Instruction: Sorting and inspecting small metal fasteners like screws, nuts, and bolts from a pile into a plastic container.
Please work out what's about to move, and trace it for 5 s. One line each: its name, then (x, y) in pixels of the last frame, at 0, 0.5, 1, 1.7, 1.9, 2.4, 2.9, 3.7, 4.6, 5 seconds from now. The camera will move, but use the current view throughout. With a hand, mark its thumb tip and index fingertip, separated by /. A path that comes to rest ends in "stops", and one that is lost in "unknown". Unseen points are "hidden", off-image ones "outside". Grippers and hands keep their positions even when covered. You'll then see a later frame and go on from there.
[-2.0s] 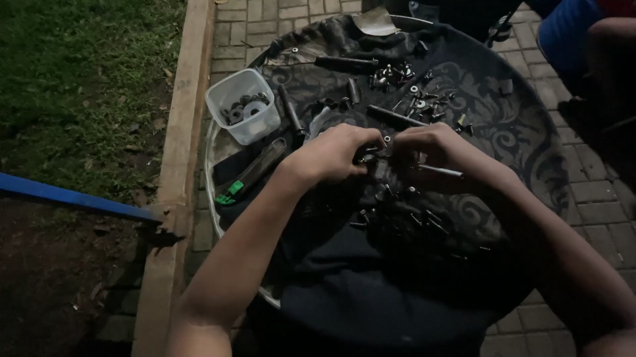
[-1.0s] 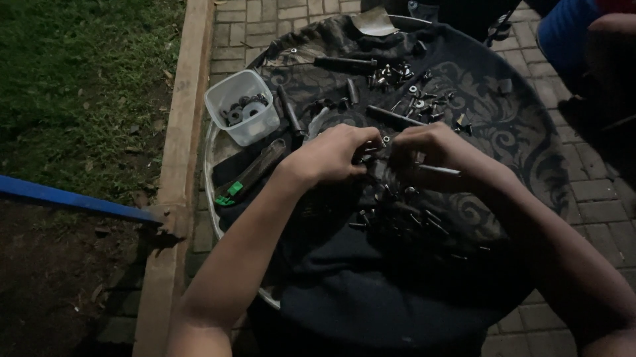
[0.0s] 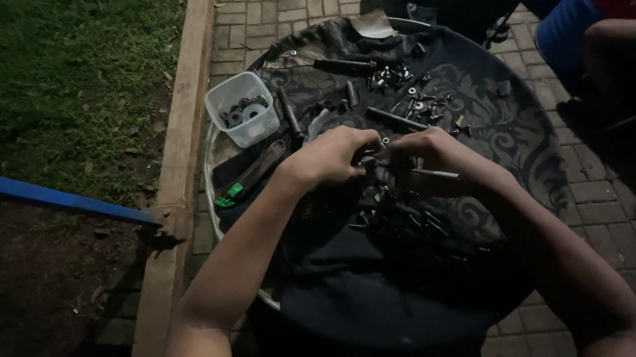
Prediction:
white cigarette: (436, 174) (436, 175) (430, 175) (440, 168) (438, 168) (439, 169) (436, 169) (437, 164) (438, 148) (436, 140)
left hand: (364, 174)/(377, 147) (367, 172)/(376, 149) (364, 172)/(376, 146) (365, 172)/(365, 152) stops
right hand: (406, 171)/(382, 152) (407, 180)/(389, 165) (401, 177)/(388, 163) (405, 173)/(391, 162) (407, 174)/(392, 165) (405, 174)/(394, 166) (409, 179)/(399, 169) (406, 175)/(397, 167) (400, 155)/(391, 138) (401, 139)/(400, 132)

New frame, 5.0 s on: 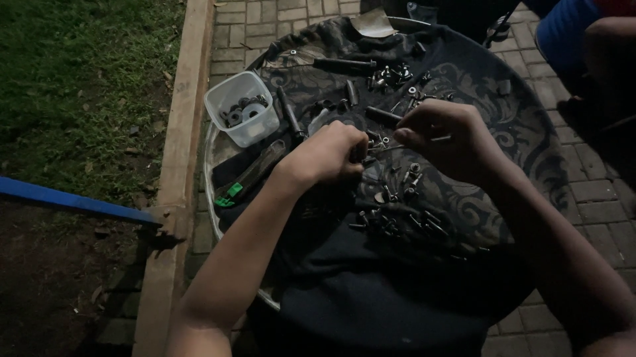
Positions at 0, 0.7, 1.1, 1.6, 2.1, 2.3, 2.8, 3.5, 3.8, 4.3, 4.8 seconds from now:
white cigarette: (435, 140) (439, 160) (440, 162) (442, 172) (443, 167) (442, 175) (441, 174) (439, 170) (442, 170) (442, 165) (452, 157)
right hand: (400, 139)/(399, 131) (401, 170)/(404, 168) (401, 173)/(402, 169) (409, 182)/(406, 175) (409, 178)/(407, 167) (408, 186)/(406, 181) (408, 189)/(406, 181) (406, 181)/(408, 175) (410, 185)/(409, 180) (405, 183)/(411, 177) (408, 175)/(412, 171)

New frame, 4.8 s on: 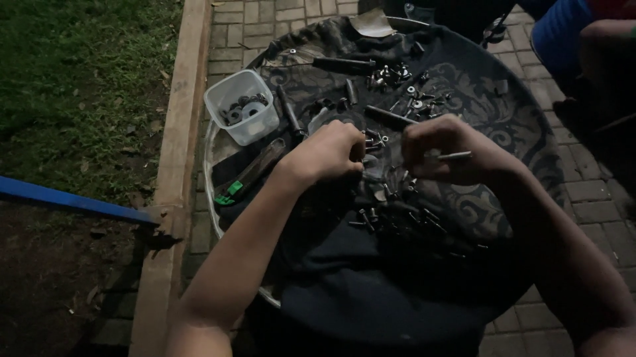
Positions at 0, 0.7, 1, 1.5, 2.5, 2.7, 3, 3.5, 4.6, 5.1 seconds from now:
white cigarette: (451, 156) (449, 156) (444, 158) (438, 164) (422, 169) (411, 150) (402, 274) (426, 296) (409, 131) (428, 149)
right hand: (407, 174)/(412, 170) (408, 178)/(411, 170) (407, 174)/(409, 166) (403, 179)/(407, 172) (401, 181)/(389, 172) (392, 168)/(379, 155) (434, 324)/(431, 299) (429, 325)/(454, 310) (387, 148)/(390, 141) (395, 165)/(397, 158)

